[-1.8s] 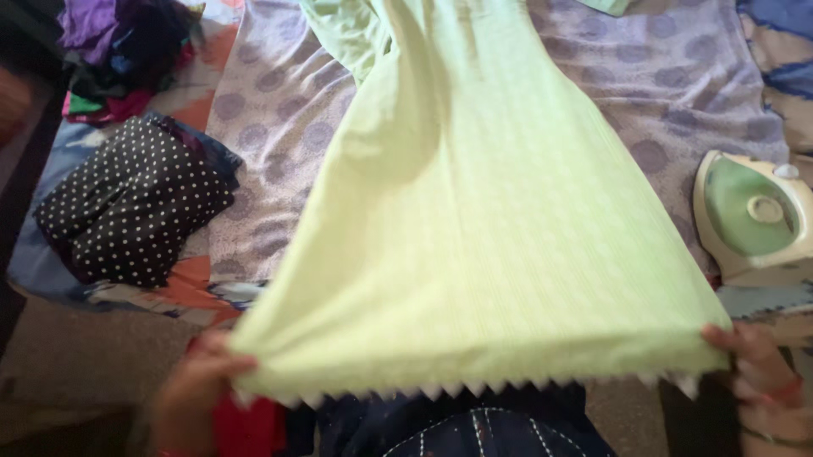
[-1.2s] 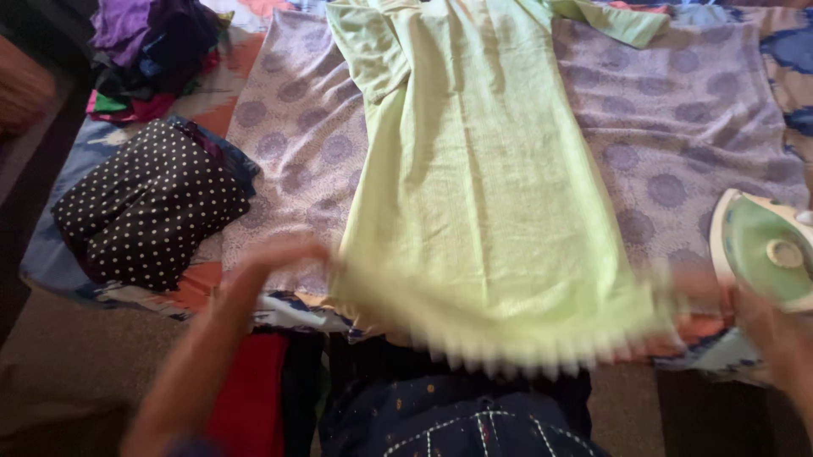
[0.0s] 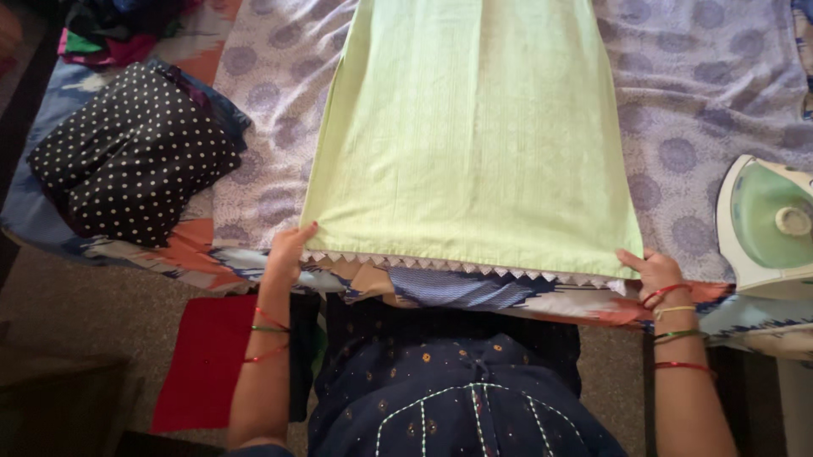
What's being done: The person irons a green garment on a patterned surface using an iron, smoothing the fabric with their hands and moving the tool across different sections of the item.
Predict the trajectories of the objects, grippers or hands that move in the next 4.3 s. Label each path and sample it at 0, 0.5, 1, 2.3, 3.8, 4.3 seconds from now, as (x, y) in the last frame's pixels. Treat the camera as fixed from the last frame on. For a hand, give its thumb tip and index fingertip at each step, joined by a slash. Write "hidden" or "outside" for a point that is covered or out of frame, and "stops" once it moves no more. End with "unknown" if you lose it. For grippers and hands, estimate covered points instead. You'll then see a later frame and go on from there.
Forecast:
light green tunic with lace hem: (476, 127) (468, 141) (454, 147) stops
white and green iron: (772, 226) (772, 226) (772, 226) (772, 226) (582, 120) (566, 238)
left hand: (313, 223)/(320, 226) (307, 245)/(289, 234) (423, 179)/(413, 151) (317, 126)/(306, 110) (238, 207)/(214, 202) (237, 206)/(214, 203)
right hand: (622, 249)/(622, 254) (618, 266)/(638, 251) (487, 192)/(496, 163) (611, 188)/(628, 172) (594, 103)/(607, 80) (583, 235)/(602, 206)

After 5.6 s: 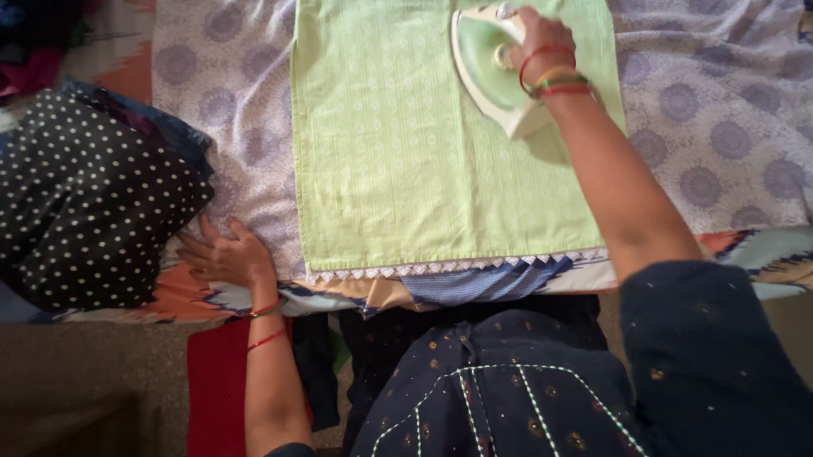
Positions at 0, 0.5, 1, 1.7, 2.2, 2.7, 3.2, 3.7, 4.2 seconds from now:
white and green iron: (499, 67) (527, 217) (456, 106) (412, 87) (444, 249) (353, 99) (385, 231) (347, 162) (502, 200)
right hand: (514, 53)/(519, 17) (554, 220)/(556, 178) (479, 103)/(477, 63) (426, 73)/(430, 44) (479, 256)/(466, 215) (358, 87)/(363, 58) (412, 218)/(397, 189) (360, 151)/(346, 120) (525, 208)/(524, 174)

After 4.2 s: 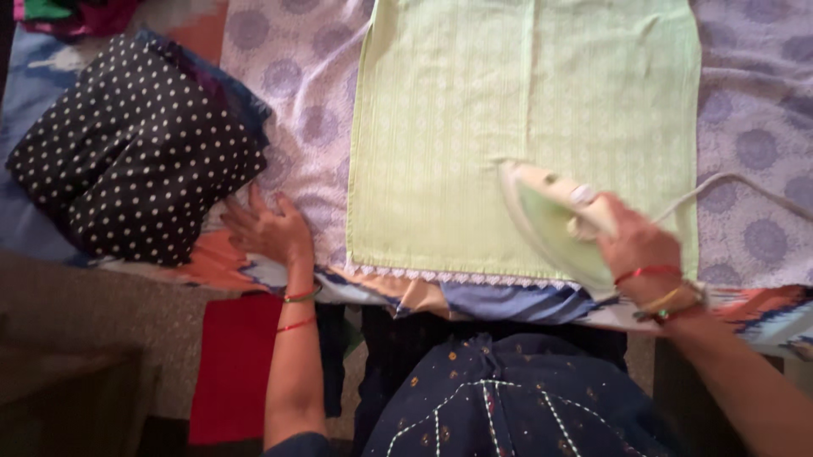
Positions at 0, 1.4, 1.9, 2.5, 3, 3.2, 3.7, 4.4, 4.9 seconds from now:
white and green iron: (561, 221) (464, 67) (654, 273) (701, 92) (682, 269) (663, 152) (635, 192) (573, 67) (605, 247)
left hand: (279, 195)/(252, 185) (282, 201)/(255, 191) (273, 205)/(247, 195) (273, 209)/(248, 200) (278, 212)/(254, 202) (280, 207)/(255, 200) (279, 211)/(254, 203) stops
right hand: (584, 233)/(589, 197) (473, 54)/(484, 22) (676, 282)/(692, 248) (722, 83)/(755, 54) (715, 272)/(733, 238) (681, 150)/(711, 123) (666, 199)/(688, 163) (580, 58)/(606, 20) (632, 252)/(646, 210)

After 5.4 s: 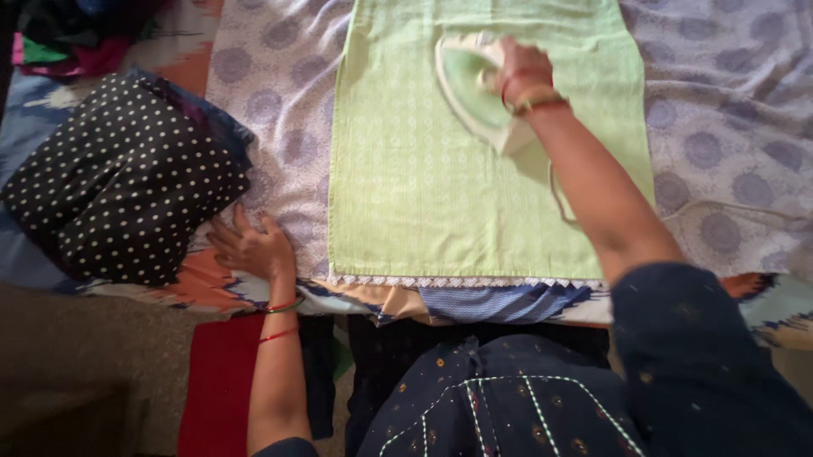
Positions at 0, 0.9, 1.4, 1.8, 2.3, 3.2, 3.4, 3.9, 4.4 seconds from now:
white and green iron: (480, 89) (409, 113) (512, 256) (408, 92) (445, 245) (411, 268) (498, 258) (505, 109) (526, 200)
right hand: (486, 84)/(499, 49) (416, 102)/(426, 73) (542, 260)/(539, 220) (415, 80)/(422, 51) (473, 242)/(464, 203) (447, 255)/(423, 230) (527, 264)/(516, 234) (509, 102)/(525, 70) (552, 198)/(556, 165)

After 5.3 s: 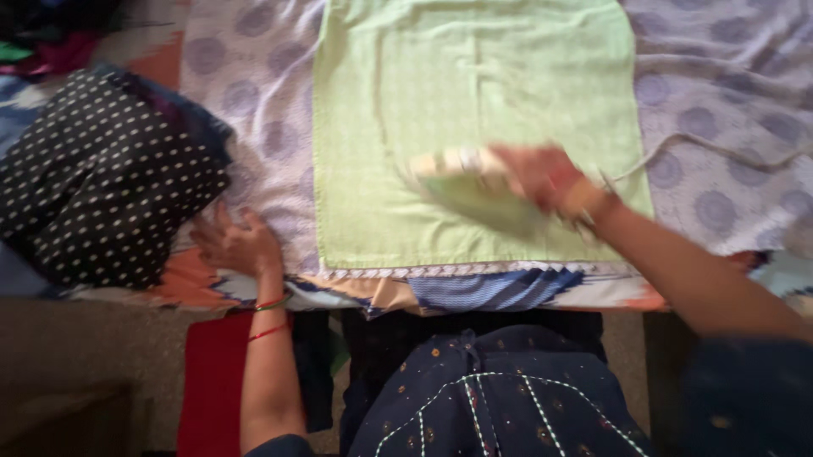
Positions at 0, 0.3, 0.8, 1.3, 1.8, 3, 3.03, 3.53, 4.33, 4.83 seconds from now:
white and green iron: (476, 188) (653, 220) (660, 54) (647, 203) (534, 41) (497, 208) (503, 233) outside outside outside
left hand: (246, 212)/(221, 201) (241, 214)/(216, 207) (243, 215)/(218, 210) (244, 221)/(222, 216) (244, 219)/(222, 210) (247, 213)/(220, 205) (246, 212)/(220, 205) (239, 210)/(215, 204) (255, 275)/(249, 262) (278, 213)/(276, 204)
right hand: (499, 179)/(489, 141) (646, 247)/(651, 211) (637, 58)/(661, 29) (645, 238)/(650, 203) (533, 42)/(552, 12) (515, 180)/(515, 137) (523, 200)/(519, 159) outside outside (791, 167)/outside

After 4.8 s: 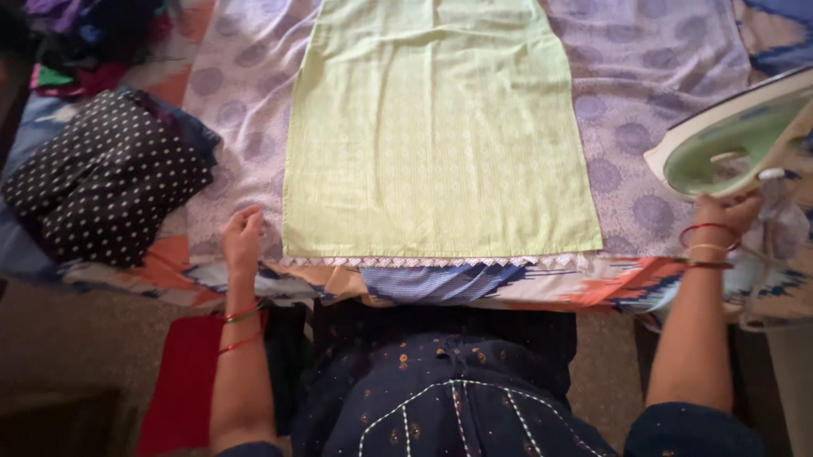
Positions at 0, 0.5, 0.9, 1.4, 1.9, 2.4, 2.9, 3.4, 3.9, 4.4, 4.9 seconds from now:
light green tunic with lace hem: (434, 121) (426, 118) (425, 108) (435, 35) (445, 176) (442, 187) (435, 164) stops
white and green iron: (734, 142) (700, 135) (700, 135) (700, 135) (700, 135) (700, 135) (700, 135) (700, 135) (707, 92) (532, 182) (533, 66)
left hand: (258, 212)/(258, 206) (295, 199)/(276, 208) (292, 186)/(295, 181) (211, 75)/(173, 31) (225, 267)/(218, 245) (292, 286)/(280, 275) (426, 247)/(433, 235) (487, 264)/(493, 236) (451, 260)/(458, 252) (282, 186)/(275, 187) (292, 177)/(281, 187)
right hand: (700, 189)/(751, 170) (540, 193)/(572, 189) (553, 173)/(576, 155) (678, 33)/(677, 26) (683, 249)/(676, 237) (603, 291)/(601, 286) (471, 232)/(449, 213) (594, 262)/(582, 241) (707, 148)/(733, 139) (579, 230)/(592, 211) (577, 90)/(588, 70)

